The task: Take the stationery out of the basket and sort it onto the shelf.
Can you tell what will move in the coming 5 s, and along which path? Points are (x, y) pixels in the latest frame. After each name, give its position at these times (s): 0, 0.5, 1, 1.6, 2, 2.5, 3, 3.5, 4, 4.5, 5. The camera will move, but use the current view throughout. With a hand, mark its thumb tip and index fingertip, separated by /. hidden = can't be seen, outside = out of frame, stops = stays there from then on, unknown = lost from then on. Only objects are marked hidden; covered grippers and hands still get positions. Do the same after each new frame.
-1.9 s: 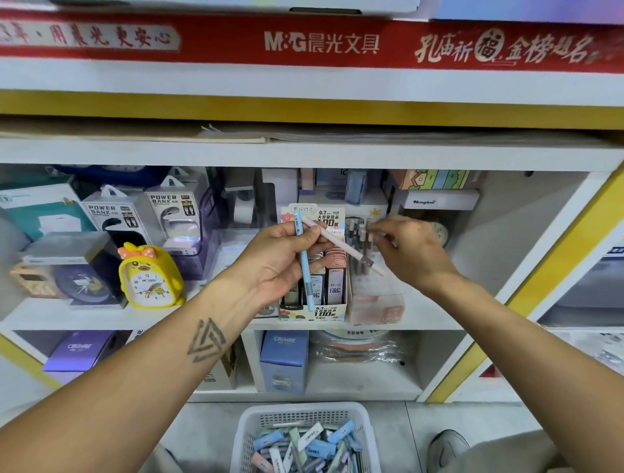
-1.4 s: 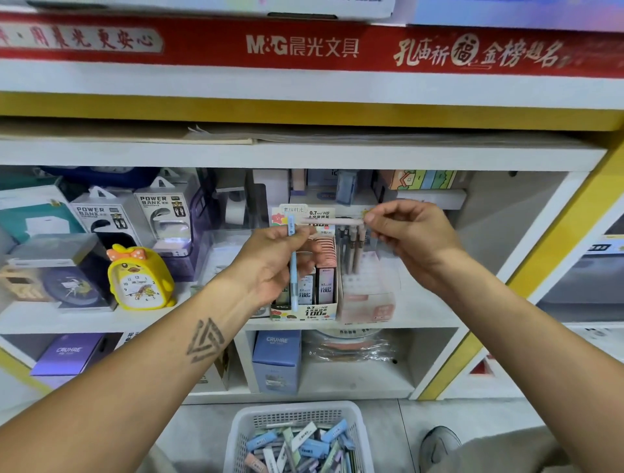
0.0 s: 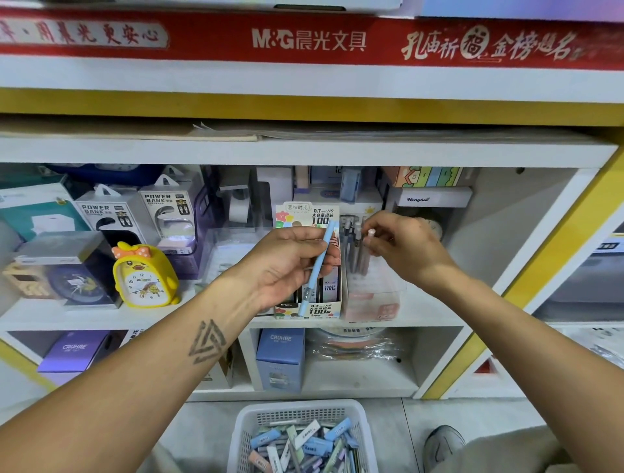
light blue mechanical pencil: (318, 265) (319, 263) (318, 226) (385, 231) (379, 238) (376, 236) hidden hidden hidden hidden hidden
left hand: (325, 250)/(335, 241) (320, 246)/(323, 217) (306, 222)/(298, 224) (346, 269)/(348, 241) (351, 277)/(349, 237) (350, 280)/(350, 240) (349, 279)/(351, 242) (286, 314)/(310, 284) (290, 309)/(315, 267) (275, 436)/(274, 420) outside/(272, 429)
right hand: (368, 238)/(364, 234) (373, 238)/(372, 238) (363, 229)/(360, 222) (397, 208)/(398, 204) (387, 225)/(387, 224) (381, 220)/(382, 215) (391, 223)/(376, 205) (321, 333)/(301, 322) (329, 309)/(311, 301) (319, 428)/(313, 421) (335, 470)/(348, 449)

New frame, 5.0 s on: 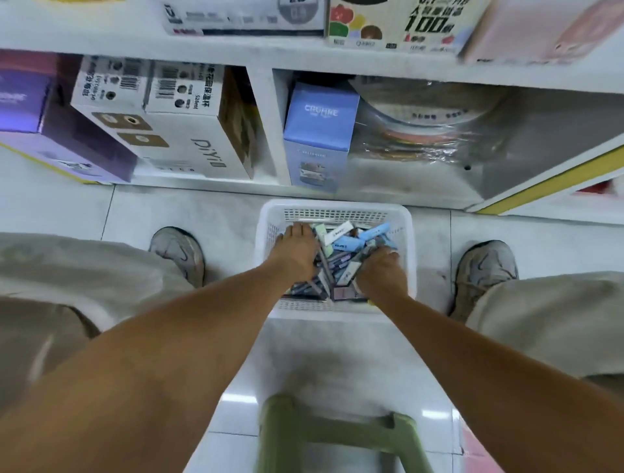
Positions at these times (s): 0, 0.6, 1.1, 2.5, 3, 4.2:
bunch of pencils and lead cases: (331, 257) (335, 258) (337, 256) (309, 260) (330, 229) hidden
white lead refill case: hidden hidden hidden hidden (350, 265) outside
green lead refill case: hidden hidden hidden (312, 280) (327, 258) outside
purple mechanical pencil: hidden hidden hidden (282, 285) (292, 270) outside
left hand: (317, 270)/(302, 224) (336, 274)/(311, 239) (338, 291)/(324, 242) (324, 273)/(322, 249) (347, 256)/(367, 219) unknown
right hand: (369, 266)/(384, 250) (351, 268)/(371, 260) (346, 267)/(345, 256) (379, 262)/(381, 258) (370, 255)/(354, 246) outside

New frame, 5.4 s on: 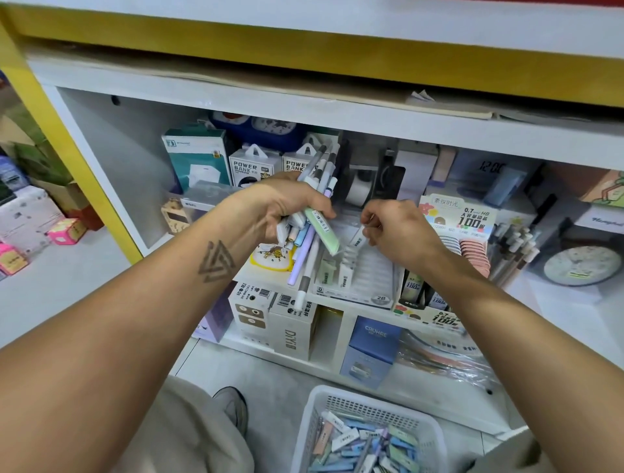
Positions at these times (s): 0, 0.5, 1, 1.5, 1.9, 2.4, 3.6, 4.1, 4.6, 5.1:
bunch of pencils and lead cases: (308, 220) (309, 222) (330, 223) (352, 226) (343, 225) (309, 223) (322, 212) (360, 215) (422, 244) (452, 256)
white lead refill case: (357, 242) (350, 252) hidden hidden hidden hidden hidden hidden hidden hidden
green lead refill case: (323, 231) (324, 233) (349, 230) (417, 237) (409, 242) (361, 274) hidden hidden hidden hidden
pinkish gray mechanical pencil: (308, 270) (309, 272) (339, 268) (360, 270) (348, 272) (314, 266) (335, 259) (420, 232) (539, 265) (551, 258)
purple mechanical pencil: (303, 252) (304, 254) (330, 254) (352, 257) (342, 258) (307, 254) (327, 248) (369, 244) (421, 288) (450, 297)
left hand: (333, 224)/(326, 200) (333, 225)/(327, 205) (346, 221)/(342, 206) (372, 230)/(366, 212) (361, 230)/(356, 214) (332, 227)/(327, 208) (344, 212)/(334, 195) (396, 212)/(377, 197) (456, 261)/(450, 233) (486, 274)/(480, 245)
right hand: (373, 225)/(365, 225) (369, 240)/(349, 235) (355, 238)/(353, 234) (441, 240)/(434, 228) (420, 236)/(412, 225) (371, 256)/(360, 254) (336, 249)/(341, 254) (450, 251)/(447, 244) (559, 228)/(564, 215) (574, 229)/(585, 223)

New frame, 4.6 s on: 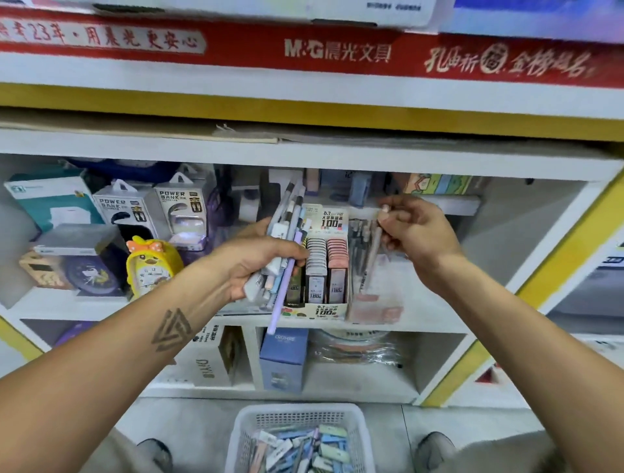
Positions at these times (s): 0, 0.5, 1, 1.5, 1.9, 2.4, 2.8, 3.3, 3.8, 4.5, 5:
bunch of pencils and lead cases: (279, 249) (306, 254) (308, 254) (309, 253) (306, 251) (314, 245) (304, 242) (298, 239) (279, 238) (316, 242) (331, 243)
purple mechanical pencil: (284, 288) (309, 290) (309, 294) (311, 292) (307, 294) (329, 273) (359, 245) (375, 260) (348, 240) (397, 236) (393, 244)
left hand: (306, 258)/(303, 234) (332, 264)/(328, 240) (332, 265)/(327, 243) (340, 267)/(335, 240) (335, 262)/(333, 240) (345, 255)/(342, 231) (331, 251)/(325, 227) (320, 248)/(315, 227) (305, 246)/(299, 224) (341, 258)/(337, 235) (352, 261)/(348, 237)
right hand: (381, 217)/(381, 206) (391, 216)/(393, 210) (376, 240)/(375, 239) (342, 227)/(347, 230) (329, 246)/(333, 245) (350, 236)/(346, 230) (389, 215)/(379, 203) (378, 214)/(378, 212) (382, 208)/(369, 202) (409, 214)/(406, 213) (403, 225)/(399, 230)

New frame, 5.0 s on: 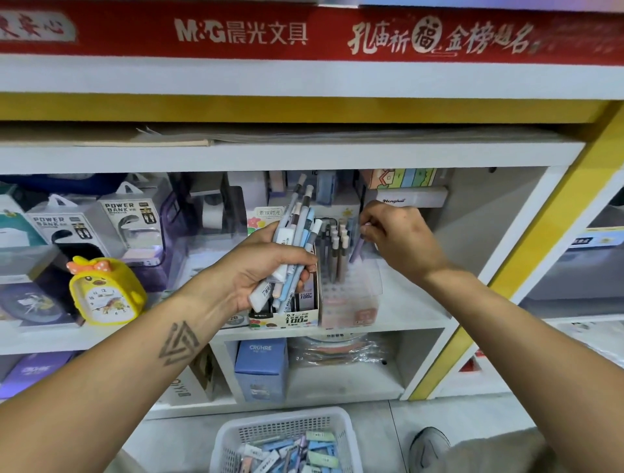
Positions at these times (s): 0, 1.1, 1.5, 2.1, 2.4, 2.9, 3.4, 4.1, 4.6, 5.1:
bunch of pencils and lead cases: (292, 249) (291, 261) (293, 270) (267, 259) (269, 256) (268, 259) (269, 259) (291, 269) (286, 263) (288, 263)
gray mechanical pencil: hidden (296, 221) (308, 232) (350, 236) (341, 242) (325, 254) (323, 253) hidden hidden hidden
light blue mechanical pencil: hidden (305, 244) (303, 270) (271, 261) (275, 258) (274, 258) (276, 257) (329, 239) (356, 241) (353, 247)
left hand: (314, 266)/(310, 241) (314, 286)/(319, 252) (310, 304)/(320, 272) (290, 274)/(292, 258) (293, 270)/(294, 255) (291, 274)/(294, 255) (297, 274)/(299, 249) (311, 292)/(317, 267) (312, 278)/(314, 256) (311, 278)/(314, 257)
right hand: (368, 223)/(364, 228) (324, 214)/(323, 223) (328, 203)/(325, 210) (377, 194)/(368, 201) (360, 207)/(356, 204) (327, 231)/(319, 229) (330, 224)/(328, 232) (365, 202)/(356, 203) (374, 217)/(366, 225) (368, 218)/(362, 224)

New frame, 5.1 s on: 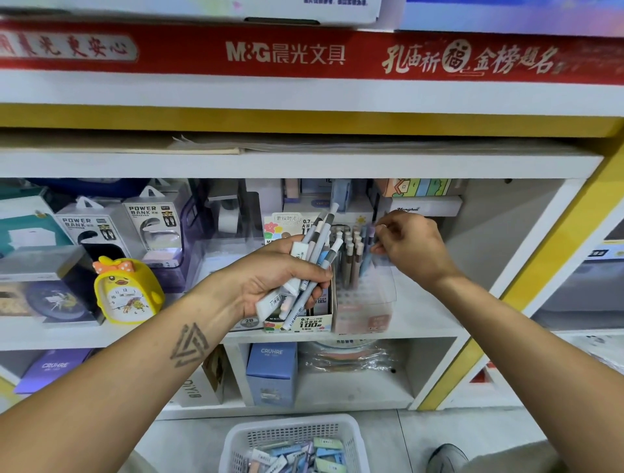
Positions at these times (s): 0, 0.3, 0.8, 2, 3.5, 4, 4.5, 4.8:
bunch of pencils and lead cases: (306, 267) (304, 269) (307, 267) (286, 263) (290, 267) (291, 267) (299, 274) (297, 273)
gray mechanical pencil: (320, 244) (319, 244) (322, 244) (341, 261) hidden hidden hidden hidden
gray mechanical pencil: (311, 286) (311, 285) (315, 284) (297, 277) (344, 262) (345, 263) hidden hidden
gray mechanical pencil: hidden hidden hidden hidden hidden (296, 272) (306, 278) (331, 249)
left hand: (329, 282)/(331, 262) (329, 283)/(332, 263) (332, 281)/(336, 258) (314, 273)/(314, 255) (320, 271)/(319, 260) (321, 272)/(321, 260) (328, 277)/(333, 265) (327, 278)/(330, 269)
right hand: (384, 226)/(378, 231) (375, 228)/(373, 228) (339, 222)/(341, 240) (347, 246)/(354, 247) (350, 236)/(348, 240) (341, 248)/(348, 246) (322, 228)/(323, 242) (361, 210)/(351, 219)

